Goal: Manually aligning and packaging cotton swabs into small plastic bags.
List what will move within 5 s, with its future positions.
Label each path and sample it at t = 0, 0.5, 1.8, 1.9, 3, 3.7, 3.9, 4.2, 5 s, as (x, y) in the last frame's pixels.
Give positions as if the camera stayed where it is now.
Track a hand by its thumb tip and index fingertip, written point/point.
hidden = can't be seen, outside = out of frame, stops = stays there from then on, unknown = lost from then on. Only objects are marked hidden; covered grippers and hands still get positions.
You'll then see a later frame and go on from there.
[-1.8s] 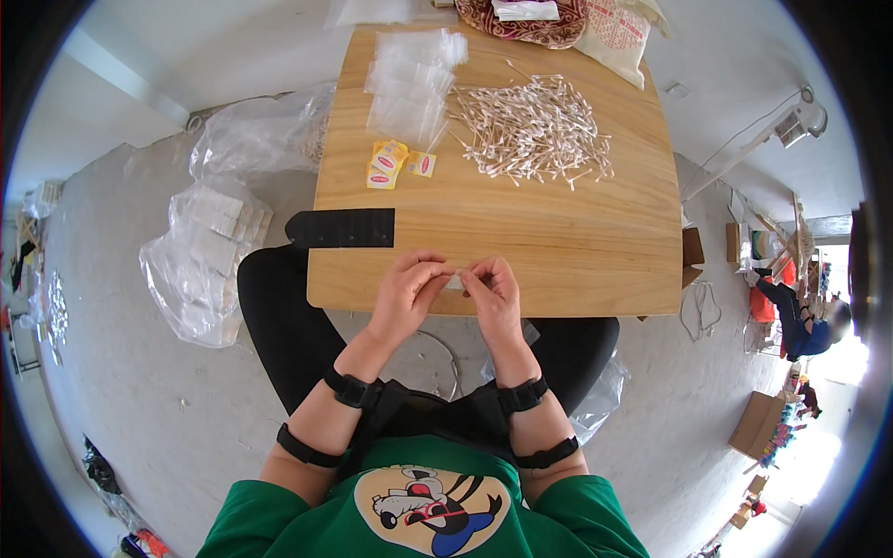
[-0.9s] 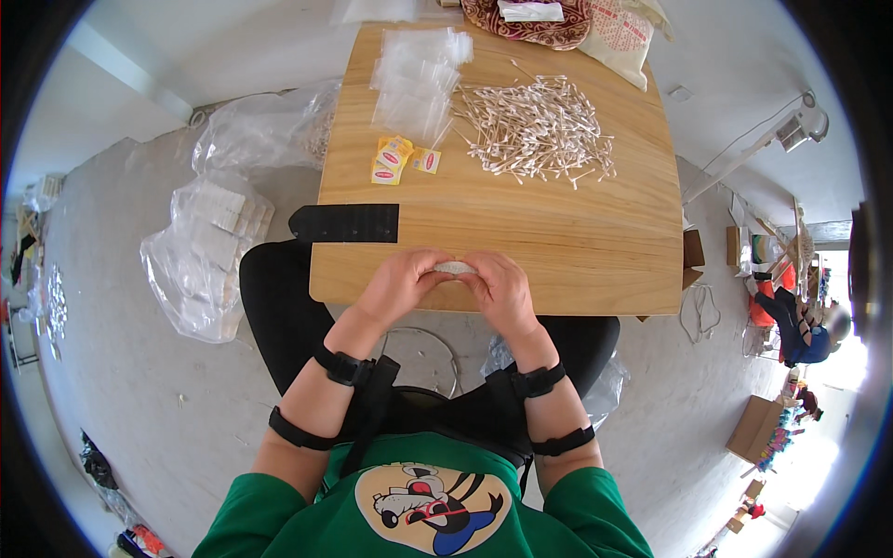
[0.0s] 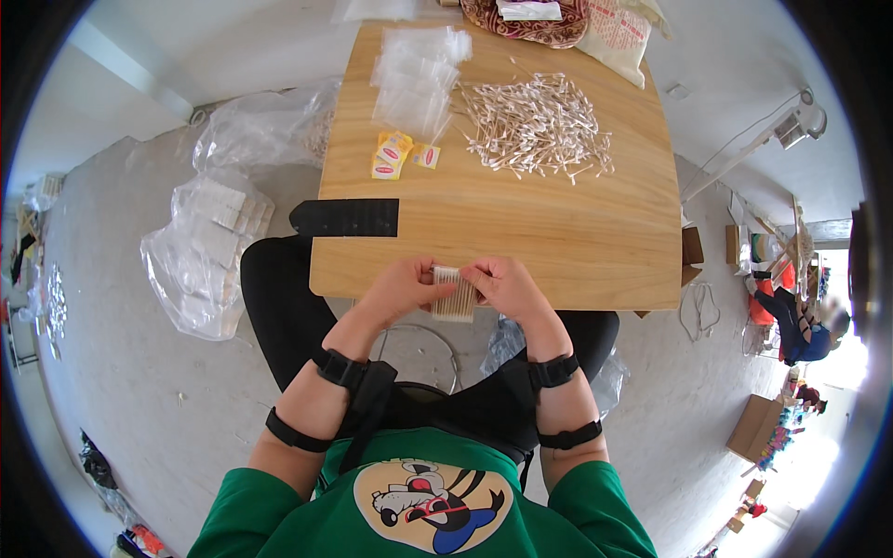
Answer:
small plastic bag filled with cotton swabs: (453, 294) (459, 314) (619, 93) stops
empty clear zip bag: hidden hidden (409, 105) (411, 107) (438, 287) (431, 296) (431, 293) (425, 289) (434, 321)
left hand: (454, 288)/(451, 277) (453, 328)/(457, 313) (430, 150)/(427, 127) (433, 151)/(430, 128) (438, 283)/(436, 283) (429, 287)/(430, 296) (441, 293)/(438, 302) (442, 302)/(433, 306) (437, 317)/(440, 275)
right hand: (460, 270)/(459, 280) (460, 287)/(456, 287) (496, 203)/(491, 182) (503, 192)/(500, 170) (455, 291)/(450, 277) (446, 315)/(448, 284) (446, 310)/(447, 278) (453, 309)/(450, 280) (435, 308)/(430, 297)

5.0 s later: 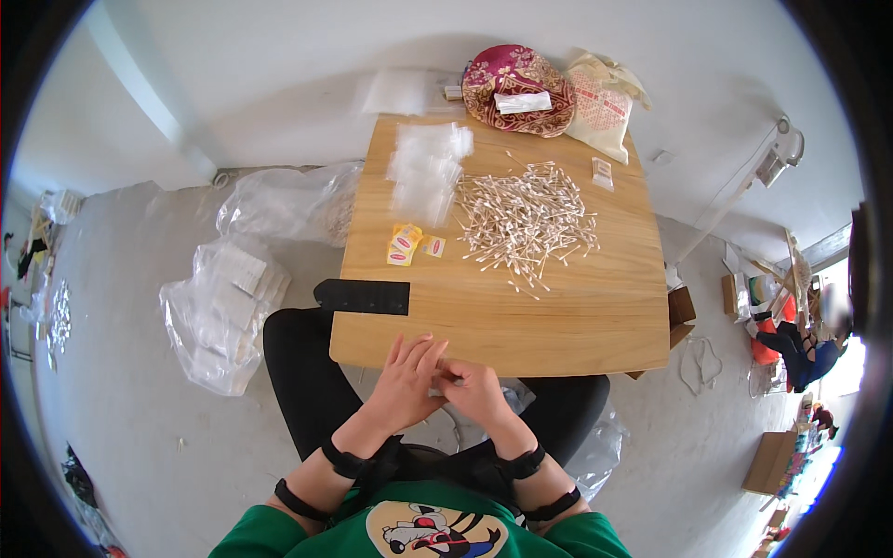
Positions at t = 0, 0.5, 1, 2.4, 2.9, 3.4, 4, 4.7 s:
empty clear zip bag: (437, 386) (327, 314) (299, 290) (336, 296) stops
small bunch of cotton swabs: hidden hidden hidden (519, 275) (451, 302) (447, 330) stops
left hand: (440, 385)/(442, 348) (346, 324)/(330, 302) (316, 303)/(320, 279) (425, 312)/(415, 283) (437, 321)/(434, 288) (444, 334)/(443, 312) (445, 332)/(443, 301) (446, 335)/(441, 312)
right hand: (438, 377)/(433, 368) (457, 328)/(454, 319) unknown

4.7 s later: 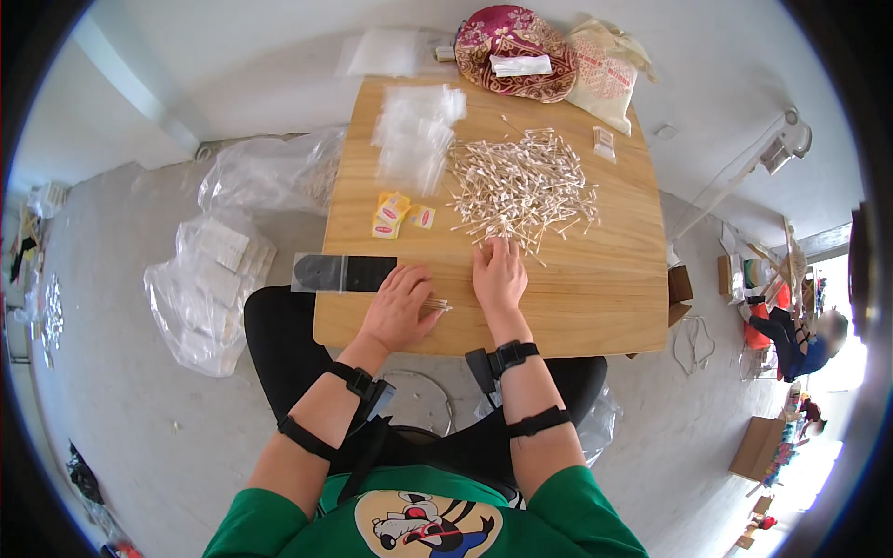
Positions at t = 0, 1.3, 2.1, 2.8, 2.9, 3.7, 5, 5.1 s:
left hand: (437, 312)/(432, 288) (451, 241)/(445, 232) (421, 271)/(415, 267) (418, 281)/(416, 278) (417, 283)/(415, 280) (424, 288)/(421, 284) stops
right hand: (477, 251)/(485, 250) (473, 281)/(480, 279) (472, 283)/(476, 281) (497, 258)/(501, 253) (499, 262)/(503, 258) (488, 249)/(486, 244) (464, 285)/(464, 281) (495, 274)/(494, 268)

